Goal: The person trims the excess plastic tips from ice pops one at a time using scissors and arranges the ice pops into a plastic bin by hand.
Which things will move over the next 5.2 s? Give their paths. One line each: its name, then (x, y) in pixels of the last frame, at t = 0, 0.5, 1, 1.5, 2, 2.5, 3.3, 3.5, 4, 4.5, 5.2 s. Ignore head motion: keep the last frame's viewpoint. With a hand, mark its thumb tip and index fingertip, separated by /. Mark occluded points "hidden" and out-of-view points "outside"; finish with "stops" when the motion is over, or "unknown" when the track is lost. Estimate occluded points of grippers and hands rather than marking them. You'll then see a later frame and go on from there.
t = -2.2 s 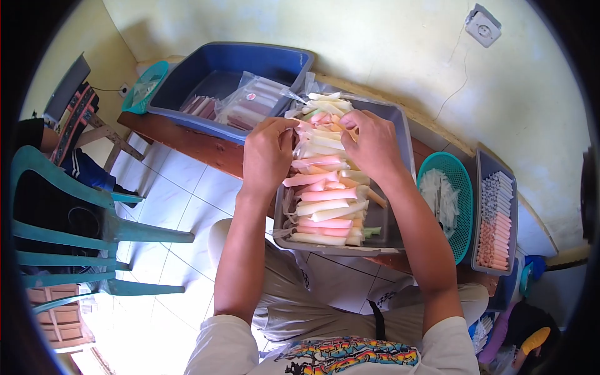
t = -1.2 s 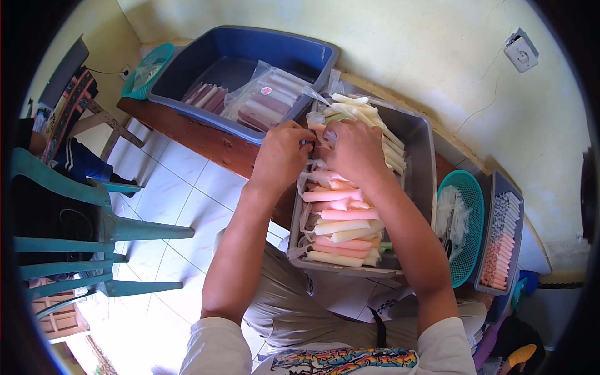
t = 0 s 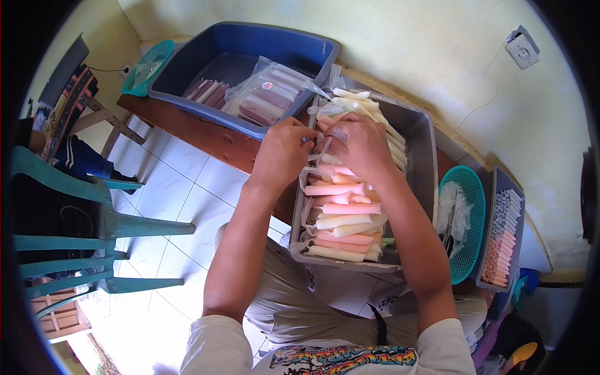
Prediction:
pile of pink and cream ice pops: (347, 183) (347, 183) (347, 183) (347, 183) (347, 183) (347, 183) (360, 185) (357, 185) (354, 185) (355, 185) (361, 185)
left hand: (308, 143)/(313, 132) (313, 142)/(315, 133) (321, 172)/(327, 161) (324, 169)/(326, 159) (344, 192)/(350, 184) (361, 195)/(361, 189) (360, 198)/(363, 189) (353, 198)/(363, 185) (339, 203)/(360, 182) (347, 208)/(362, 185) (341, 206)/(362, 187)
right hand: (330, 143)/(330, 134) (335, 148)/(337, 129) (354, 204)/(344, 198) (363, 198)/(361, 192) (383, 203)/(383, 196) (415, 189)/(411, 172) (394, 196)/(372, 195) (389, 192)/(363, 196) (382, 190)/(351, 194) (390, 190)/(355, 192) (388, 193)/(361, 192)

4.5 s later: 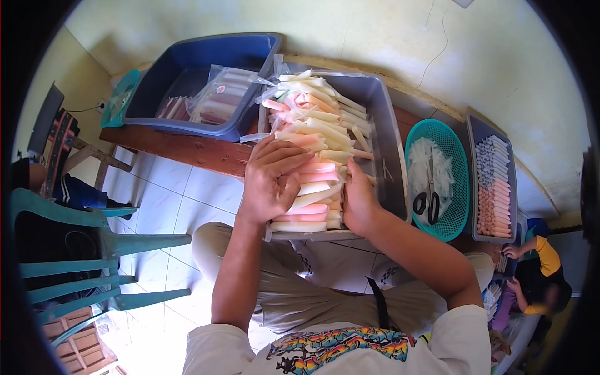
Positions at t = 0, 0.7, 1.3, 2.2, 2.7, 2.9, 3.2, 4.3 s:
left hand: (298, 177)/(309, 153) (292, 176)/(309, 155) (295, 170)/(307, 150) (300, 158)/(307, 141) (298, 155)/(305, 130) (297, 157)/(305, 132) (297, 164)/(304, 140) (302, 167)/(306, 150)
right hand: (348, 155)/(318, 166) (349, 159)/(326, 165) (348, 148)/(329, 152) (361, 132)/(335, 138) (349, 132)/(311, 145) (351, 133)/(316, 145) (348, 183)/(339, 180) (350, 218)/(345, 208)

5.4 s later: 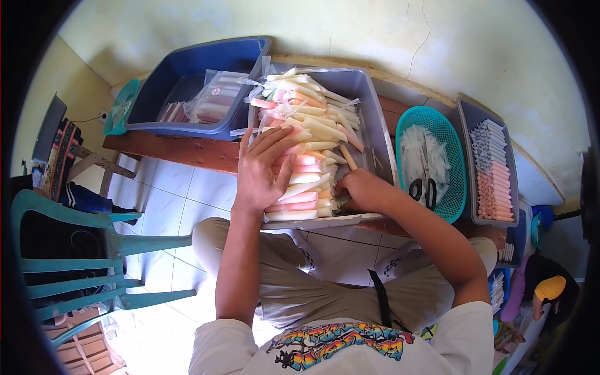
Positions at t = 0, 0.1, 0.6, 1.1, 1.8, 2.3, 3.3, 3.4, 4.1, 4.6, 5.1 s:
green ice pop: hidden (344, 200) (342, 202) (342, 202) (362, 179) (310, 183) stops
left hand: (291, 158)/(295, 139) (291, 159)/(295, 140) (294, 155)/(296, 140) (292, 158)/(297, 139) (292, 156)/(296, 138) (298, 189)/(297, 171) (301, 197)/(300, 178) (308, 198)/(306, 179) stops
right hand: (348, 204)/(342, 196) (353, 202)/(345, 194) (352, 196)/(344, 196) (355, 196)/(354, 194) (385, 181)/(379, 176) (334, 190)/(327, 174) (352, 187)/(349, 179) (348, 204)/(346, 195) (356, 202)/(351, 197) (345, 208)/(341, 202) (361, 199)/(360, 197)

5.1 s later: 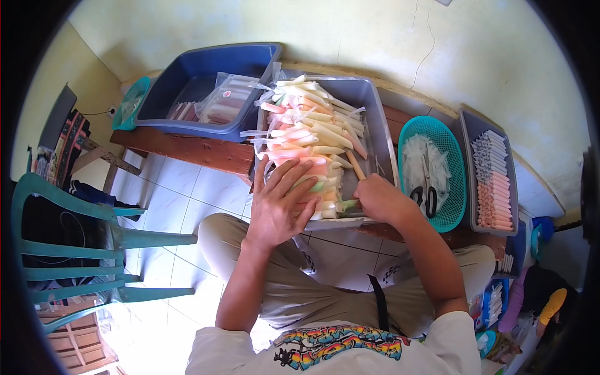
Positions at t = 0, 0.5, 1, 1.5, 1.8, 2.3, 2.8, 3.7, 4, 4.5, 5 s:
green ice pop: (349, 203) (354, 200) (365, 177) (301, 190) (295, 207) stops
left hand: (314, 199)/(312, 181) (318, 201)/(320, 181) (336, 196)/(339, 172) (273, 201)/(277, 187) (269, 208)/(275, 197) (263, 185)/(257, 165) (250, 184)/(250, 166) (253, 186)/(250, 166) (253, 187)/(249, 166) (257, 186)/(252, 164) (240, 168)/(255, 152)
right hand: (363, 204)/(363, 202) (371, 198)/(366, 194) (394, 180)/(386, 169) (324, 196)/(320, 182) (317, 212)/(319, 201) (362, 152)/(357, 155) (336, 152)/(319, 168) (337, 153)/(320, 175) (331, 150)/(311, 170) (339, 151)/(318, 172) (339, 143)/(313, 156)

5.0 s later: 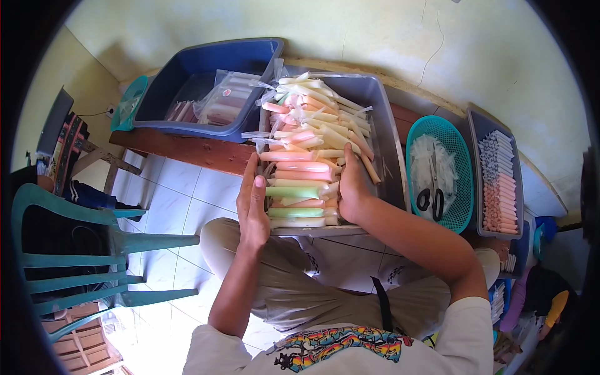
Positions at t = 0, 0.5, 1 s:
left hand: (242, 175)/(257, 156) (262, 177)/(252, 155) (259, 155)/(255, 140)
right hand: (346, 144)/(318, 158) (344, 138)/(308, 151) (351, 132)/(328, 141)

